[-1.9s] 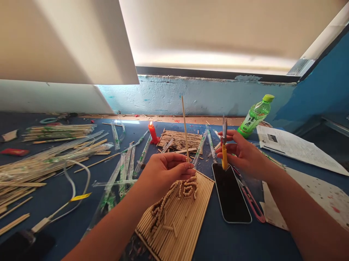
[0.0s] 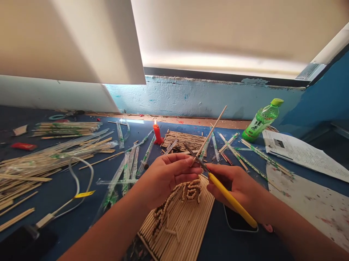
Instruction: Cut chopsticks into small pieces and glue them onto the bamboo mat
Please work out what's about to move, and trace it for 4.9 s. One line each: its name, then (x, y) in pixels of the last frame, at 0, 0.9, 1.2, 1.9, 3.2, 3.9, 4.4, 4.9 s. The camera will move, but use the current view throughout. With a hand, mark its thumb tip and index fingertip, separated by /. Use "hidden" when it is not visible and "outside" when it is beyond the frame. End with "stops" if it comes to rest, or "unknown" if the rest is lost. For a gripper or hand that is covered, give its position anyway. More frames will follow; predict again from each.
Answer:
long wooden chopstick: (209, 136) (214, 141) (212, 143) (211, 142) (213, 144) (216, 142) stops
left hand: (196, 161)/(196, 161) (198, 162)/(196, 164) (197, 163)/(196, 167) (196, 162)/(195, 165) (197, 168)/(196, 169) (201, 162)/(195, 164) stops
right hand: (206, 188)/(207, 189) (203, 192)/(206, 192) (201, 191)/(199, 193) (201, 190)/(195, 180) (201, 188)/(206, 194) (199, 189)/(200, 188) (199, 189)/(199, 190) (204, 189)/(208, 193)

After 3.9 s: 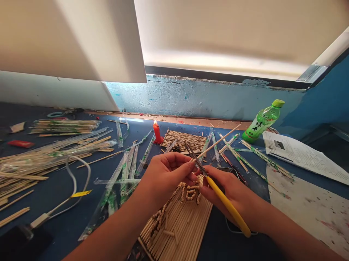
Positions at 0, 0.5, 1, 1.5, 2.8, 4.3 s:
long wooden chopstick: (217, 142) (215, 144) (216, 142) (217, 143) (222, 138) (266, 161)
scissors with yellow and red handles: (210, 181) (210, 182) (211, 182) (210, 182) (235, 156) (277, 168)
left hand: (201, 163)/(195, 164) (201, 164)/(195, 166) (201, 163)/(197, 165) (201, 163)/(196, 165) (203, 163)/(199, 169) (203, 172)/(207, 172)
right hand: (198, 190)/(199, 190) (199, 190)/(199, 191) (204, 190)/(208, 195) (199, 190)/(200, 190) (217, 158)/(215, 150) (240, 157)/(254, 153)

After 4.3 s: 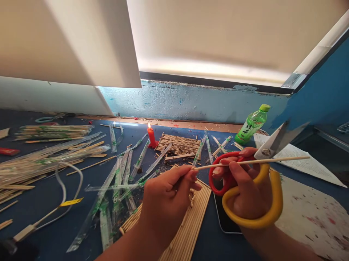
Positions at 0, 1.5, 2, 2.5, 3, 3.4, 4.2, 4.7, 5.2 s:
long wooden chopstick: (250, 162) (214, 149) (215, 151) (205, 152) (187, 173) (187, 174) (208, 147) stops
scissors with yellow and red handles: (259, 168) (207, 186) (206, 187) (210, 185) (207, 219) (206, 218) (204, 190) stops
left hand: (194, 175)/(199, 175) (190, 173)/(193, 172) (190, 174)/(194, 173) (180, 161)/(184, 165) (187, 163)/(190, 185) (189, 164)/(185, 187) (189, 167)/(184, 189) (189, 173)/(184, 188) (189, 165)/(183, 185)
right hand: (228, 159)/(240, 156) (196, 194)/(187, 176) (197, 196)/(188, 172) (195, 190)/(194, 194) (205, 247)/(188, 240) (208, 245)/(195, 238) (191, 201)/(194, 201) (194, 198)/(190, 199) (192, 195)/(193, 198)

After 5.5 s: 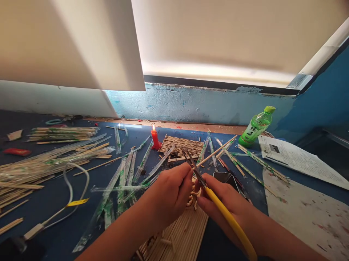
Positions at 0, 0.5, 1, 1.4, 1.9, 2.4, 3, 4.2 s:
long wooden chopstick: (215, 153) (215, 152) (217, 154) (215, 155) (215, 151) (215, 155) (223, 149) hidden
scissors with yellow and red handles: (210, 193) (210, 192) (210, 191) (210, 191) (208, 191) (210, 192) (217, 174) (222, 146)
left hand: (192, 174)/(187, 188) (191, 174)/(188, 188) (189, 177)/(188, 190) (186, 178)/(188, 189) (193, 169)/(189, 187) (192, 174)/(189, 189) (186, 163)/(185, 176) (195, 167)/(197, 171)
right hand: (197, 198)/(197, 201) (197, 200)/(200, 201) (199, 200)/(191, 189) (197, 196)/(195, 199) (196, 200)/(201, 201) (198, 197)/(198, 200) (206, 176)/(208, 180) (213, 144)/(213, 142)

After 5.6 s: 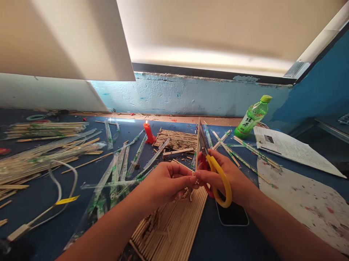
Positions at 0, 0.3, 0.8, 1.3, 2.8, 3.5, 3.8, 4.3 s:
long wooden chopstick: (197, 146) (197, 147) (195, 148) (196, 149) (201, 139) stops
scissors with yellow and red handles: (210, 159) (210, 160) (207, 163) (209, 162) (201, 182) stops
left hand: (201, 178)/(197, 182) (203, 183)/(197, 183) (200, 184)/(200, 186) (199, 186)/(200, 193) (185, 171)/(191, 173) (192, 168)/(194, 171) stops
right hand: (195, 174)/(198, 163) (194, 176)/(197, 163) (191, 181)/(196, 165) (192, 180)/(196, 166) (195, 189)/(196, 170) (198, 186)/(200, 186) (198, 187)/(197, 185) (195, 190)/(197, 174)

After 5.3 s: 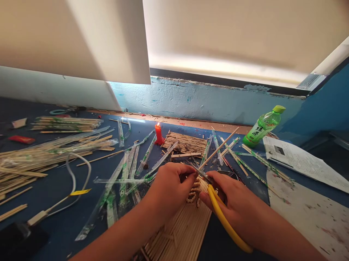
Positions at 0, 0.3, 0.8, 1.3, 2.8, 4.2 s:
scissors with yellow and red handles: (211, 188) (210, 188) (216, 183) stops
left hand: (198, 175)/(203, 178) (196, 177)/(201, 182) (200, 165)/(201, 174) (204, 167)/(199, 170) (202, 163)/(199, 175) (193, 160)/(195, 167)
right hand: (204, 194)/(204, 177) (208, 194)/(205, 189) (208, 191)/(209, 193) (204, 195)/(209, 197) (205, 191)/(204, 194) (204, 185)/(208, 192)

